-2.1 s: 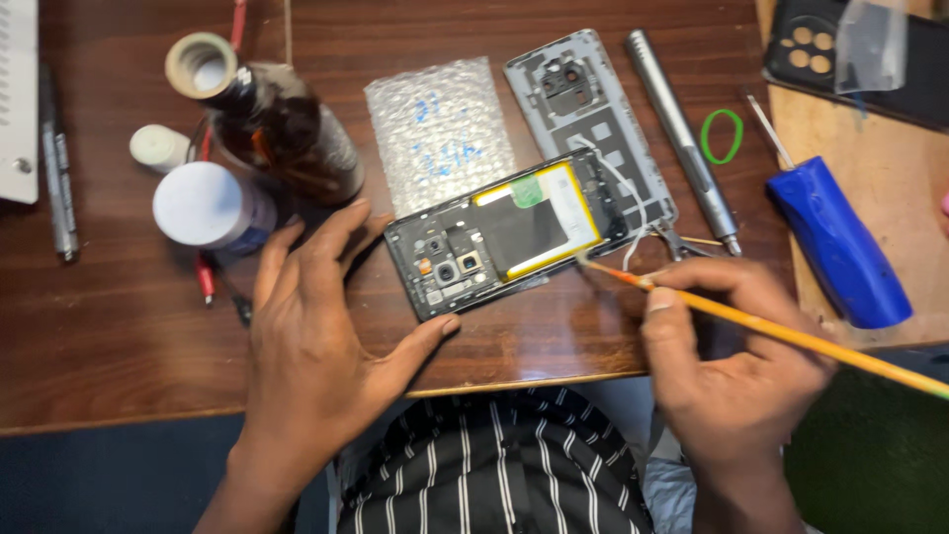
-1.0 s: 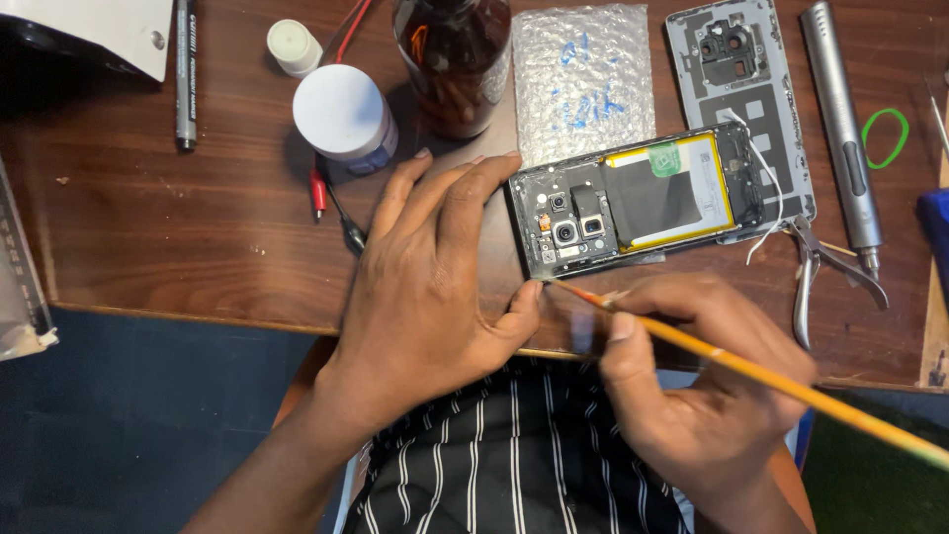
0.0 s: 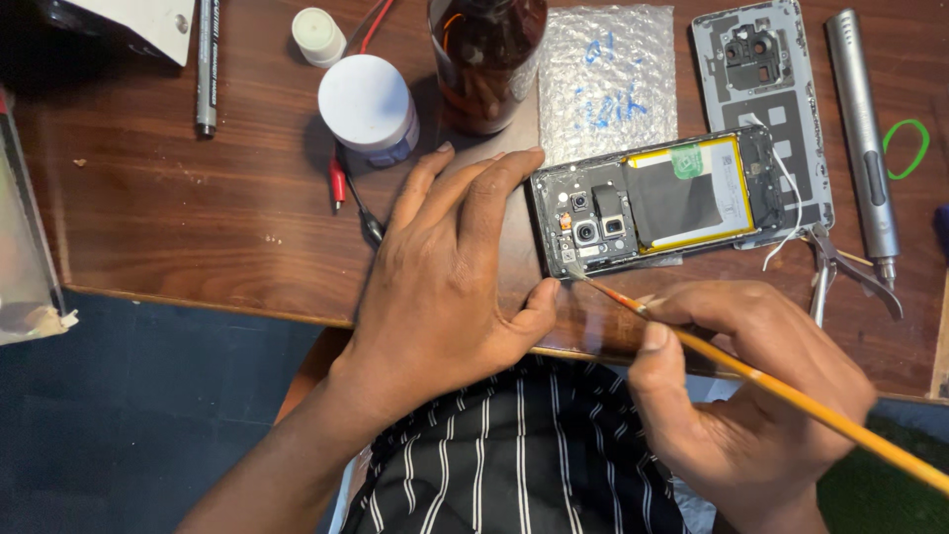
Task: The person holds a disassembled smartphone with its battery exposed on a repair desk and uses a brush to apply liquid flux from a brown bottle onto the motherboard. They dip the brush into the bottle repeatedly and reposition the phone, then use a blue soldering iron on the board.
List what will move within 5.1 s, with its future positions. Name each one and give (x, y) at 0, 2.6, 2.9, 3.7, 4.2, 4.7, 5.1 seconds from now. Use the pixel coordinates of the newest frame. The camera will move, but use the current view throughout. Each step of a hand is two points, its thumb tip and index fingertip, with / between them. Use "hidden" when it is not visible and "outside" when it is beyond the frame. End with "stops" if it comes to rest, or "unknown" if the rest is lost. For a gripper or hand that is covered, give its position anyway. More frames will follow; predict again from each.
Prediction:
opened smartphone with exposed battery: (655, 202) (762, 292) stops
thin orange-handled brush: (767, 383) outside outside stops
small white jar: (369, 108) (369, 108) (376, 100) (235, 136) (222, 133) (208, 130) (208, 130)
brown bottle: (486, 56) (486, 56) (486, 56) (486, 56) (489, 48) (412, 9) outside
white bottle cap: (317, 36) (317, 36) (317, 36) (317, 36) outside outside outside
left hand: (550, 289)/(525, 153) (433, 184)/(348, 56) (407, 135)/(351, 40) (278, 125)/(183, 30) outside outside unknown
right hand: (655, 312)/(674, 307) outside (851, 227)/(907, 134) (538, 140)/outside (478, 129)/outside (372, 77)/outside (675, 217)/(668, 46)

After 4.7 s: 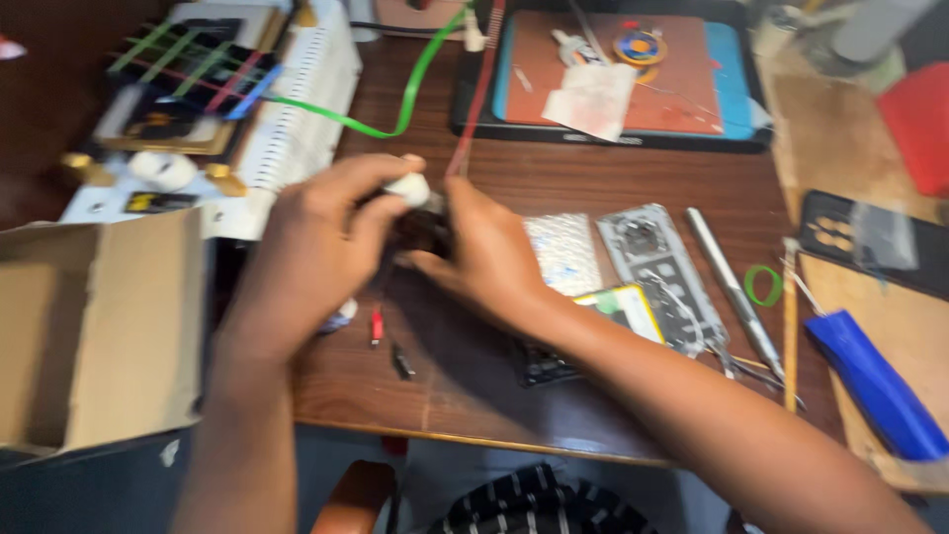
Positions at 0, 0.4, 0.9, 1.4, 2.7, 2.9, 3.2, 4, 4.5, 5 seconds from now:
opened smartphone with exposed battery: (601, 329) (601, 329) (578, 336) (568, 320) (551, 312) (552, 313) (556, 306) (540, 322) stops
brown bottle: (426, 227) (405, 220) stops
white bottle cap: (409, 188) (377, 165) (377, 165) (377, 165) (377, 165) (377, 165) (377, 165) hidden hidden hidden
blue tool with metal tip: (872, 383) (872, 383) (872, 383) (872, 383) outside outside (907, 375) outside outside outside
left hand: (399, 203)/(411, 167) (384, 214)/(373, 160) (467, 331)/(452, 272) (461, 252)/(590, 269) (454, 285)/(549, 287) (454, 289)/(548, 290) (455, 282)/(547, 277) (492, 281)/(546, 295) (493, 281)/(548, 296) (500, 281)/(555, 300)
right hand: (405, 259)/(443, 200) (577, 322)/(554, 235) (624, 375)/(581, 277) (619, 364)/(594, 248) outside outside (880, 395)/(933, 338) outside outside outside

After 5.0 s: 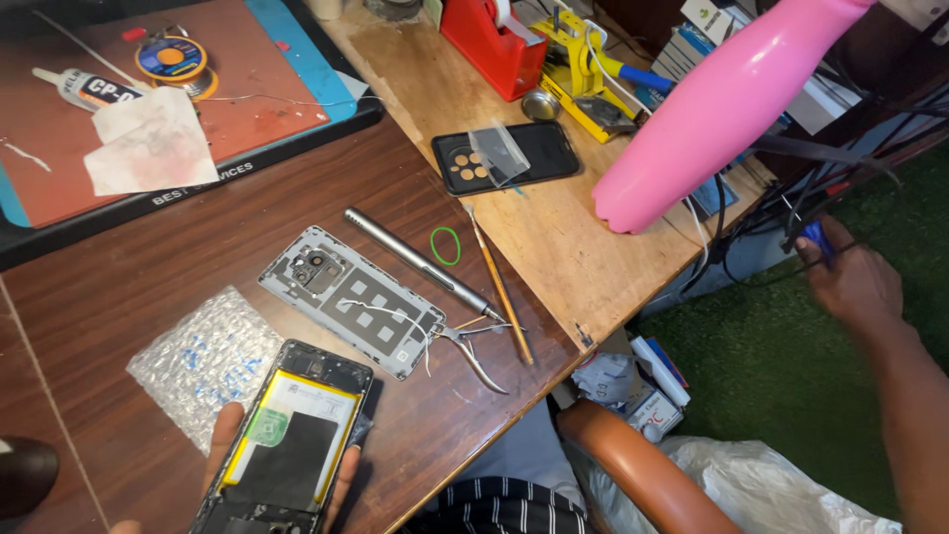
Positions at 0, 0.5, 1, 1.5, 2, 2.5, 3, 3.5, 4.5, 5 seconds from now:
opened smartphone with exposed battery: (289, 442) (296, 441) (281, 446) (487, 397) (666, 318) (649, 303) (638, 302) (635, 302) (660, 319) (488, 465)
blue tool with metal tip: (820, 243) (836, 344) (827, 262) (843, 283) (889, 290) (840, 245) (835, 255) (848, 268) (850, 325) (812, 341)
left hand: (229, 399)/(306, 375) (125, 495)/(244, 395) (209, 400)/(303, 366) (397, 350)/(490, 326) (608, 283)/(669, 264) (609, 276)/(642, 249) (591, 272)/(633, 248) (586, 271)/(633, 248) (606, 283)/(658, 259) (344, 512)/(457, 397)
right hand: (788, 220)/(786, 238) (804, 294)/(796, 315) (799, 190)/(785, 224) (835, 218)/(803, 261) (890, 259)/(895, 239) (829, 233)/(844, 207) (824, 235)/(840, 208) (846, 244)/(857, 229) (847, 300)/(863, 295) (768, 363)/(776, 322)

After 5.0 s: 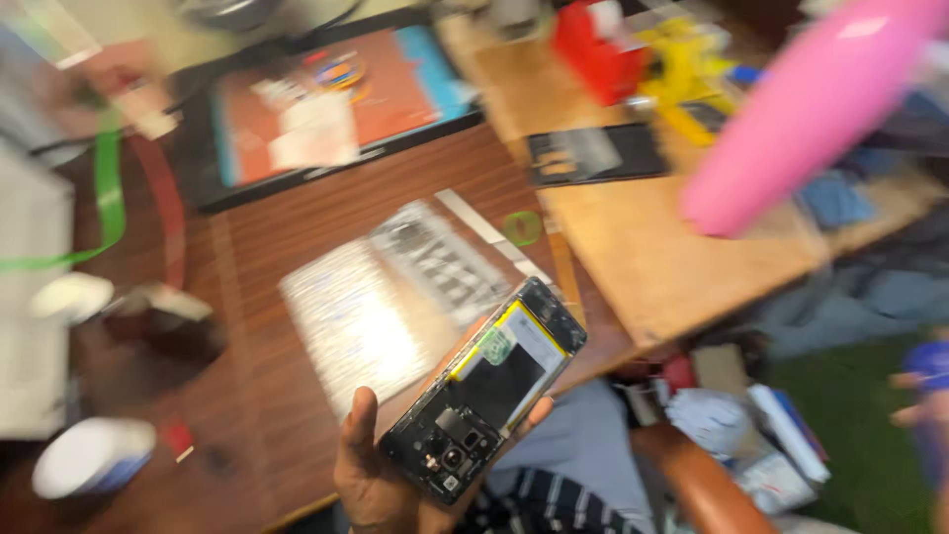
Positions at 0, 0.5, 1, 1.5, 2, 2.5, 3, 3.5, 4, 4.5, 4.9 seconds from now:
opened smartphone with exposed battery: (483, 390) (365, 383) (366, 371) (372, 370) stops
blue tool with metal tip: (928, 374) (534, 341) (504, 325) (507, 325) (505, 320) (507, 319) (492, 331) (506, 327) (509, 327) (510, 336) (510, 342)
left hand: (355, 383)/(471, 331) (285, 380)/(373, 336) (287, 368)/(375, 322) (298, 371)/(377, 322) stops
right hand: (851, 385)/(875, 342) (516, 354)/(525, 297) (484, 338)/(492, 288) (482, 339)/(496, 287) (488, 337)/(496, 284) (483, 334)/(499, 285) (474, 346)/(484, 290) (487, 341)/(495, 286) (492, 345)/(501, 289) (493, 356)/(502, 296) (493, 360)/(501, 301)

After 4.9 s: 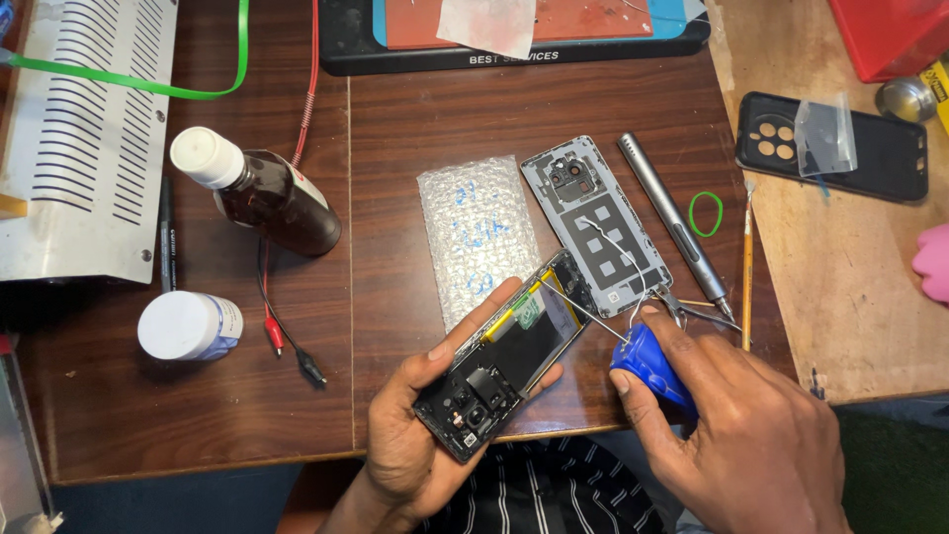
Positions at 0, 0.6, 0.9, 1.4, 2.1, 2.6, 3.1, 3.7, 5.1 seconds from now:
blue tool with metal tip: (652, 368) (660, 367) (659, 367) (653, 375) (650, 386) (653, 384) (645, 396) (650, 400) (630, 421)
right hand: (626, 381)/(654, 315) (630, 376)/(658, 315) (630, 376)/(657, 314) (631, 385)/(657, 317) (627, 393)/(653, 324) (625, 398)/(651, 331) (616, 406)/(641, 334) (617, 410)/(644, 339) (606, 425)/(634, 352)

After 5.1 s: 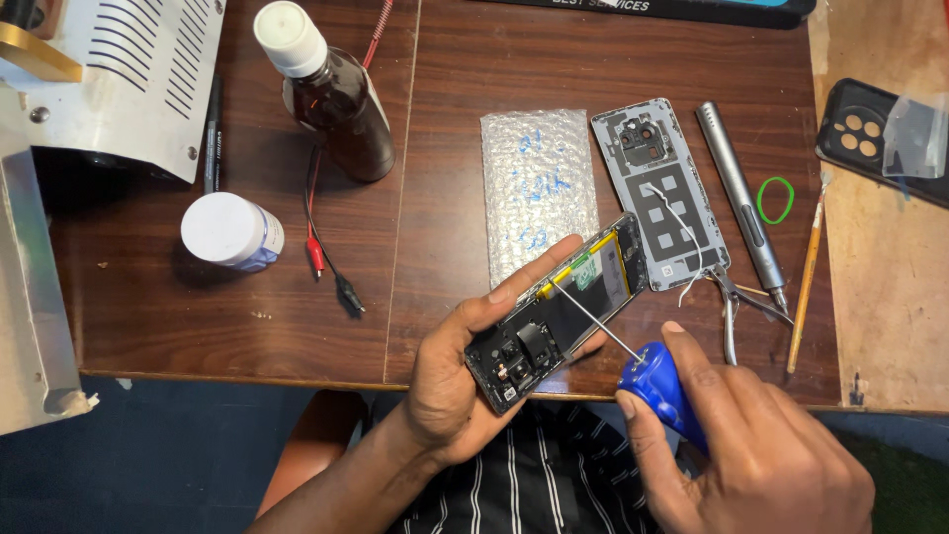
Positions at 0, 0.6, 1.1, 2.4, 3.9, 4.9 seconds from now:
blue tool with metal tip: (664, 393) (660, 395) (662, 400) (659, 419) (666, 407) (665, 403)
left hand: (502, 291)/(574, 249) (501, 289)/(575, 248) (482, 268)/(580, 250) (486, 273)/(581, 254) (493, 280)/(579, 254) (492, 279)/(579, 254)
right hand: (638, 393)/(680, 326) (635, 406)/(675, 334) (638, 406)/(679, 332) (632, 427)/(669, 348) (633, 415)/(672, 346) (631, 410)/(668, 339)

